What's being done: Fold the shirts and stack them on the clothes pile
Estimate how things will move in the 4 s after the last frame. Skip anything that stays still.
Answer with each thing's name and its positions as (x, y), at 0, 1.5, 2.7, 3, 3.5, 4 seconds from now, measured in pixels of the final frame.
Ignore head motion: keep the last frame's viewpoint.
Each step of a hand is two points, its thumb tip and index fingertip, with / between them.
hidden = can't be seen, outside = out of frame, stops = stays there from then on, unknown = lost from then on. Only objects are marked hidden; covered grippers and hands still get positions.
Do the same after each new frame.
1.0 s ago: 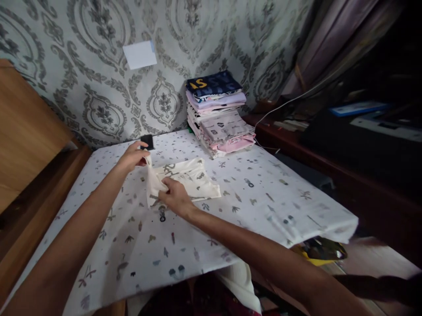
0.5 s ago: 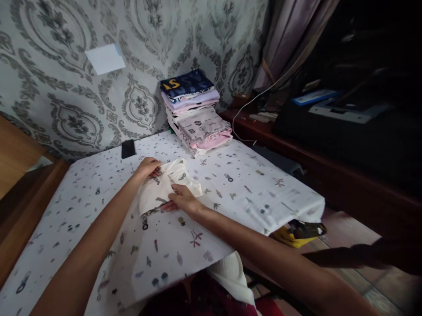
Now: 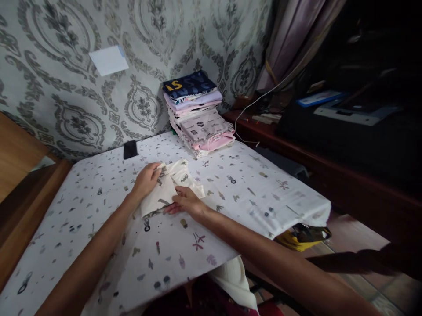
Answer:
cream printed shirt: (169, 188) (168, 188) (186, 184) (184, 177) stops
left hand: (162, 169)/(162, 165) (146, 172)/(147, 169) (176, 171)/(175, 168) (188, 183)/(181, 169) (191, 182)/(187, 173) (179, 163)/(177, 157)
right hand: (171, 199)/(167, 193) (153, 180)/(156, 170) (186, 161)/(175, 166) (185, 169)/(180, 157) (190, 165)/(186, 152) (179, 188)/(179, 174)

